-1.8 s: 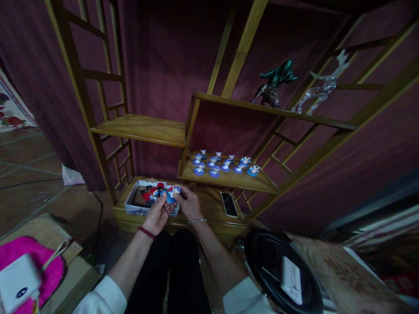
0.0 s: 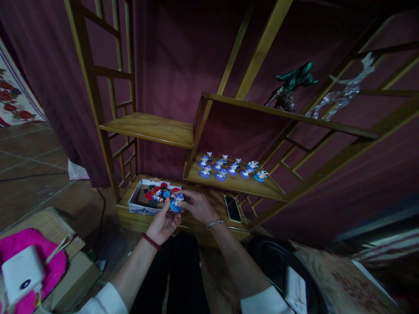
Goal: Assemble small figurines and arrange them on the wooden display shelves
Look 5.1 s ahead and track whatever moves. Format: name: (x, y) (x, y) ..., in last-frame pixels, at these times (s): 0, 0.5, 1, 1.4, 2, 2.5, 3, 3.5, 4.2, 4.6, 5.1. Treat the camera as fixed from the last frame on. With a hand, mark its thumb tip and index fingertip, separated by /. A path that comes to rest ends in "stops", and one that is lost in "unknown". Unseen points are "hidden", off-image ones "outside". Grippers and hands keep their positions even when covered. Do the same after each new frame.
right hand: (179, 203)/(174, 193) (178, 202)/(174, 192) (179, 202)/(175, 192) (180, 203)/(176, 193) (182, 203)/(179, 193) (183, 203)/(182, 194) (184, 205)/(180, 196) (184, 206)/(180, 190) (187, 201)/(182, 193) (187, 202)/(182, 196) (184, 201)/(180, 194)

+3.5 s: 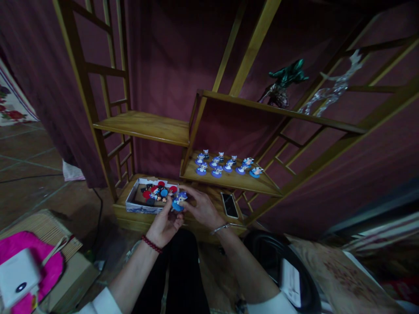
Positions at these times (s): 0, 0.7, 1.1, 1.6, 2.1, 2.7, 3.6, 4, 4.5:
small purple and white figurine on a blue base: (179, 201) (181, 198) (181, 200) (177, 199) (174, 198) (175, 197) (170, 201) (167, 203) (168, 204)
left hand: (171, 196)/(181, 202) (172, 195)/(180, 197) (172, 195)/(179, 199) (169, 196)/(174, 197) (167, 198)/(172, 197) (168, 200)/(171, 198) (164, 201)/(169, 202) (162, 202)/(167, 204) (162, 203)/(165, 206)
right hand: (181, 203)/(176, 188) (183, 198)/(178, 191) (184, 199)/(179, 193) (181, 199)/(176, 192) (179, 197)/(174, 191) (179, 196)/(172, 188) (170, 199)/(165, 198) (168, 201)/(161, 198) (170, 203)/(162, 197)

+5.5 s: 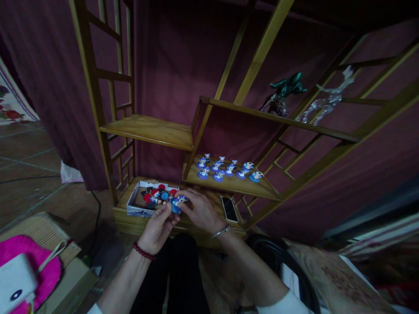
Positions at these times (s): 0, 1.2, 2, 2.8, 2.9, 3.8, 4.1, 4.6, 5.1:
small purple and white figurine on a blue base: (178, 203) (213, 198) (232, 202) (243, 204) (244, 203) (240, 203) (226, 203) (201, 204) (183, 201)
left hand: (173, 205)/(176, 206) (208, 201)/(206, 202) (227, 203)/(226, 204) (241, 203)/(237, 203) (242, 202)/(239, 203) (239, 205)/(235, 204) (225, 206)/(224, 206) (199, 205)/(199, 203) (182, 203)/(183, 200)
right hand: (180, 203)/(174, 198) (209, 208)/(212, 188) (229, 210)/(233, 192) (239, 211)/(243, 196) (241, 211)/(244, 196) (237, 209)/(238, 195) (225, 207)/(225, 197) (199, 207)/(199, 202) (183, 202)/(183, 199)

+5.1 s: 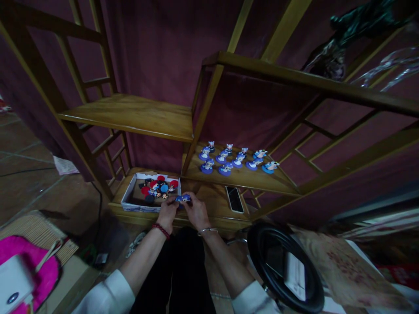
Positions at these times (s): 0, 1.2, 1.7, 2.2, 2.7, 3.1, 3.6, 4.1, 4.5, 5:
small purple and white figurine on a blue base: (183, 199) (220, 205) (253, 202) (277, 183) (271, 175) (270, 174) stops
left hand: (181, 202)/(182, 198) (218, 210)/(217, 207) (246, 208)/(246, 201) (273, 201)/(279, 186) (272, 195)/(282, 183) (270, 196)/(279, 184) (267, 195)/(277, 186) unknown
right hand: (183, 200)/(182, 196) (218, 209)/(218, 201) (252, 203)/(252, 195) (274, 183)/(272, 179) (267, 177)/(266, 174) (266, 177)/(266, 175) (266, 178)/(266, 176) (268, 179)/(268, 176) (266, 179)/(266, 175) (265, 180)/(265, 174)

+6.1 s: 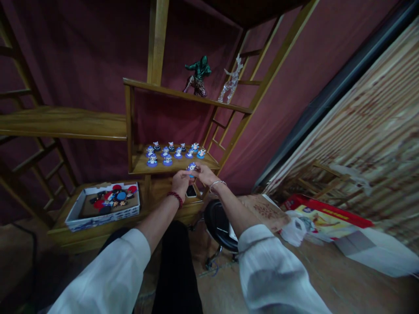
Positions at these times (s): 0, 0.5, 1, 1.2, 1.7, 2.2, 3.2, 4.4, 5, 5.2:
small purple and white figurine on a blue base: (192, 170) (185, 174) (186, 180) (183, 181) (179, 177) (169, 181) (159, 185) (126, 201) (124, 197) (126, 196)
left hand: (190, 177)/(191, 173) (183, 180)/(179, 177) (183, 184)/(180, 181) (179, 186)/(177, 183) (176, 181)/(175, 179) (166, 182)/(168, 180) (153, 186)/(155, 185) (122, 203)/(123, 202) (121, 198)/(120, 197) (124, 196)/(122, 194)
right hand: (188, 172)/(190, 170) (180, 179)/(182, 176) (182, 183)/(185, 180) (178, 185)/(181, 181) (174, 182)/(176, 178) (166, 185)/(166, 179) (156, 188)/(156, 183) (126, 203)/(124, 198) (125, 198)/(123, 193) (128, 197)/(126, 192)

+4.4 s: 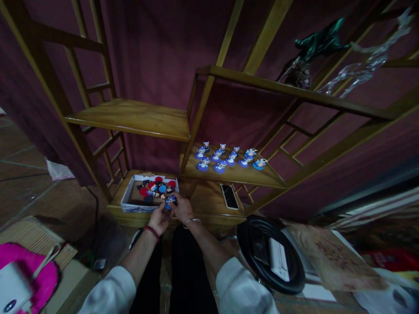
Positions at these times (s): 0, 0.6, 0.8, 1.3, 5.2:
left hand: (167, 203)/(167, 202) (165, 196)/(165, 195) (168, 194)/(167, 192) (170, 193)/(171, 190) unknown

